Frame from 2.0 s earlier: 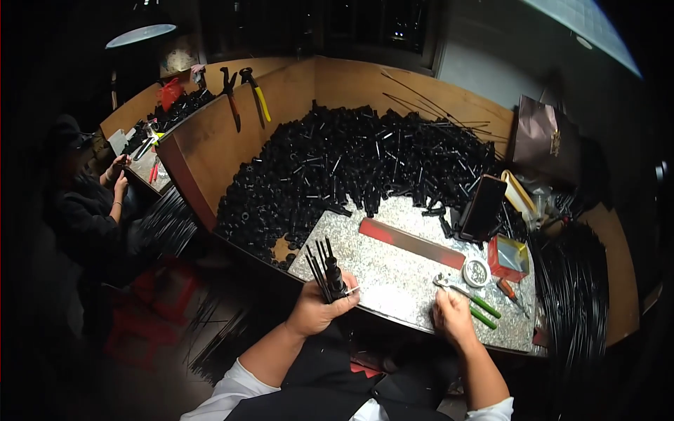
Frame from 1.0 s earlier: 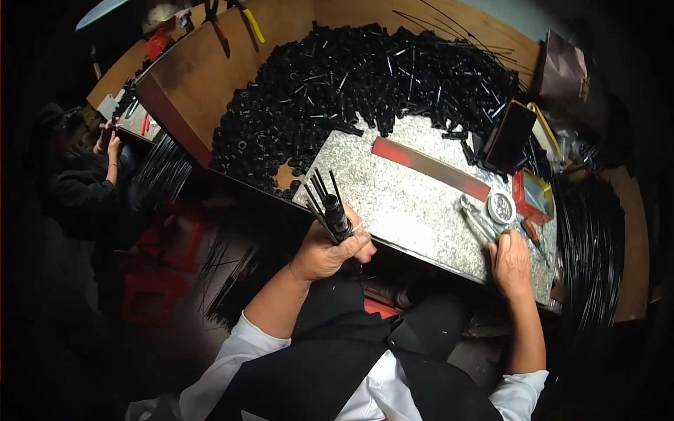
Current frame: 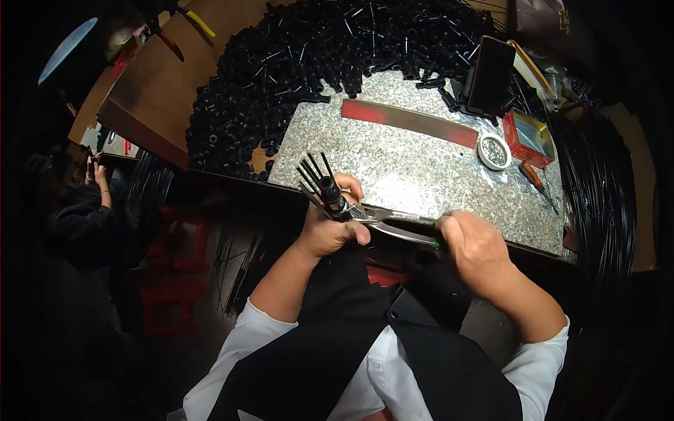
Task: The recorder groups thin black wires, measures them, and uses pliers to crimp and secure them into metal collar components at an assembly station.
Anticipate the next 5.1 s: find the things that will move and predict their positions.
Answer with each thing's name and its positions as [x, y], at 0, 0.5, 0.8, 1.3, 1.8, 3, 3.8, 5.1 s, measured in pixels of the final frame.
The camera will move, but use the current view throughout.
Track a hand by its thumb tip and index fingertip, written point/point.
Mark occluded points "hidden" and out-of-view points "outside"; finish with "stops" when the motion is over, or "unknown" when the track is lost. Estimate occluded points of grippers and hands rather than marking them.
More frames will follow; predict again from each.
green-handled pliers: [413, 226] [412, 236] [401, 262] [407, 261] [412, 239] [435, 238] [449, 213] [418, 278]
bundle of thin black wire ribs: [327, 195] [326, 195] [333, 194] [344, 198] [342, 190] [365, 203] [319, 183] [329, 228]
left hand: [374, 242]/[356, 193] [372, 246]/[364, 209] [367, 251]/[366, 214] [378, 247]/[372, 217] [376, 248]/[368, 188] [396, 258]/[370, 206] [327, 223]/[346, 208] [358, 278]/[372, 225]
right hand: [443, 243]/[447, 229] [423, 262]/[430, 232] [411, 290]/[414, 286] [420, 284]/[422, 283] [431, 272]/[423, 263] [461, 246]/[472, 231] [464, 232]/[487, 227] [437, 315]/[436, 297]

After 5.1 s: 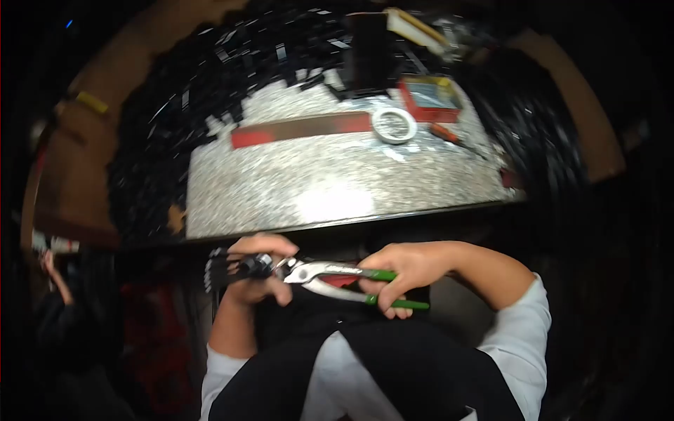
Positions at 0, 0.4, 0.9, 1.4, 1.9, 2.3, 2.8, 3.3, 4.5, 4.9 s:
green-handled pliers: [348, 284] [343, 239] [337, 245] [358, 231] [347, 237] [372, 164] [382, 115] [391, 93] [338, 222] [354, 208]
bundle of thin black wire ribs: [244, 267] [225, 248] [235, 244] [280, 233] [257, 233] [260, 242] [317, 255] [306, 239] [284, 251] [302, 231]
left hand: [288, 304]/[286, 248] [273, 283]/[267, 231] [284, 286]/[276, 236] [318, 277]/[303, 230] [302, 265]/[291, 234] [302, 274]/[285, 226] [344, 284]/[312, 237] [333, 264]/[296, 220] [319, 278]/[277, 218] [326, 276]/[286, 208]
right hand: [381, 312]/[377, 294] [371, 253]/[377, 225] [371, 262]/[371, 245] [393, 237]/[359, 210] [364, 249]/[355, 234] [392, 169]/[389, 163] [410, 118]/[406, 110] [386, 130]/[383, 126] [296, 253]/[292, 248] [322, 237]/[311, 229]

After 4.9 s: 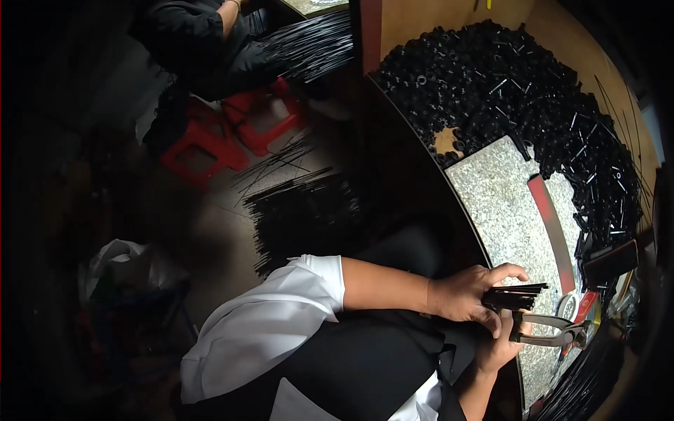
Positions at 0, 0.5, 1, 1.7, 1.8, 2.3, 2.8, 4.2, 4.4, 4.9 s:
green-handled pliers: [537, 330] [537, 327] [528, 320] [501, 327] [502, 327] [508, 325] [507, 336] [583, 367] stops
bundle of thin black wire ribs: [510, 298] [514, 292] [507, 290] [479, 257] [481, 258] [483, 260] [476, 264] [561, 394] [518, 325] [557, 316]
left hand: [494, 342]/[525, 277] [498, 335]/[524, 275] [490, 334]/[526, 281] [470, 323]/[498, 289] [471, 323]/[499, 290] [483, 323]/[502, 277] [471, 328]/[492, 286] [500, 320]/[479, 345] [536, 318]/[549, 284] [586, 314]/[603, 299]
right hand: [503, 311]/[507, 299] [506, 309]/[510, 300] [497, 309]/[501, 304] [498, 349]/[515, 313] [501, 344]/[518, 313] [500, 343]/[520, 310] [498, 356]/[515, 324] [542, 390]/[550, 367] [480, 331]/[487, 324] [524, 343]/[530, 311]

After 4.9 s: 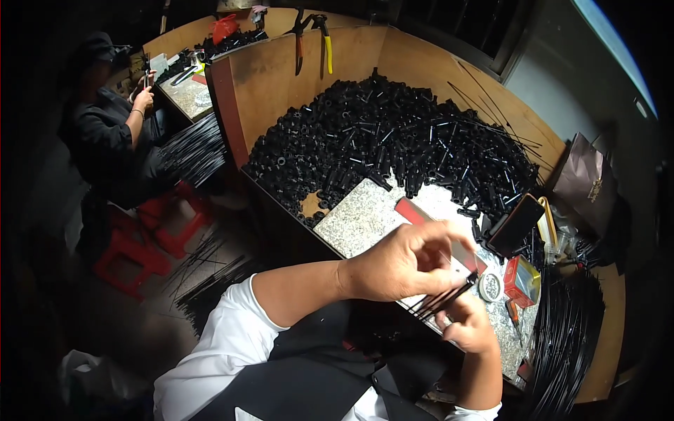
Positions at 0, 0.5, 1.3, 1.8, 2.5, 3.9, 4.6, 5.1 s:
bundle of thin black wire ribs: [442, 298] [432, 278] [439, 271] [433, 275] [432, 270] [426, 271] [405, 277] [391, 262]
round black collar: hidden hidden hidden [438, 218] [446, 226] [440, 224] [418, 250] [399, 249]
left hand: [459, 283]/[474, 263] [436, 241]/[445, 211] [307, 155]/[306, 149] [431, 219]/[445, 208] [439, 234]/[452, 220] [444, 243]/[449, 218] [421, 262]/[430, 245] [413, 253]/[409, 244]
right hand: [430, 332]/[426, 306] [437, 272]/[433, 268] [448, 256]/[450, 255] [439, 264]/[441, 263] [432, 260]/[435, 259] [420, 258]/[433, 265] [403, 268]/[409, 272] [396, 287]/[412, 284]

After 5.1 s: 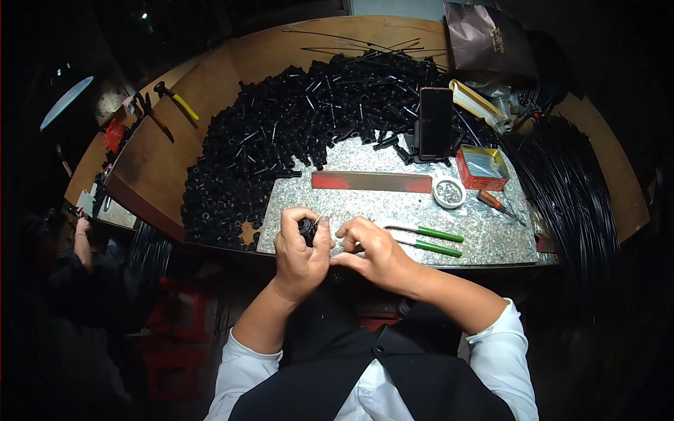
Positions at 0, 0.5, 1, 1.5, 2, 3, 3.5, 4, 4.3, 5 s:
green-handled pliers: [419, 238] [408, 234] [402, 231] [397, 224] [390, 239] [396, 297] [389, 274] [390, 272] [436, 196] [431, 184]
bundle of thin black wire ribs: [313, 240] [309, 244] [305, 254] [320, 261] [327, 261] [340, 276] [341, 273] [337, 273] [334, 278] [337, 279]
round black collar: [306, 226] [305, 232] [302, 244] [317, 252] [323, 255] [337, 269] [338, 267] [333, 268] stops
left hand: [323, 221]/[313, 217] [326, 232]/[314, 226] [322, 240]/[310, 236] [349, 255]/[325, 230] [364, 260]/[336, 239] [366, 301]/[354, 275] [370, 299]/[359, 261] [368, 298]/[356, 252] [365, 304]/[346, 241] unknown
right hand: [339, 257]/[351, 245] [415, 249]/[428, 237] [418, 247]/[429, 237] [418, 226]/[429, 214] [414, 235]/[429, 229] [423, 316]/[422, 310] [431, 289]/[404, 267] [419, 279]/[417, 267] [457, 206]/[455, 198] [452, 192]/[455, 185]

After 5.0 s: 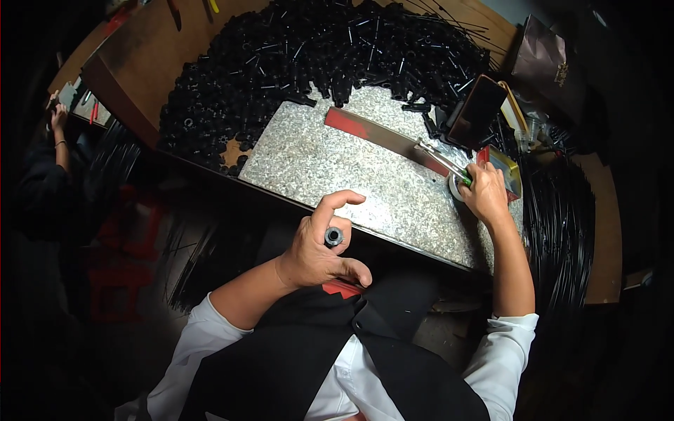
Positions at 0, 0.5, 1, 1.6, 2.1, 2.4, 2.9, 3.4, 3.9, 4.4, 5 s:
green-handled pliers: [451, 168] [466, 161] [411, 229] [419, 233] [395, 229] [398, 222] [369, 251] [368, 238] [382, 239] [382, 243] [383, 257]
bundle of thin black wire ribs: [334, 241] [337, 243] [347, 249] [348, 244] [349, 241] [345, 239] [334, 246] [290, 218] [313, 227] [316, 227] [316, 235]
round black collar: [332, 232] [335, 235] [342, 235] [346, 232] [346, 231] [342, 229] [329, 233] [287, 210] [310, 220] [313, 220] [314, 227]
right hand: [465, 185]/[471, 179] [475, 178]/[478, 175] [362, 238]/[361, 237] [362, 236]/[365, 234] [360, 245]/[362, 229] [358, 238]/[361, 231] [341, 245]/[350, 232] [390, 265]/[377, 216] [411, 247]/[392, 215] [411, 263]/[392, 221] [412, 272]/[394, 235]

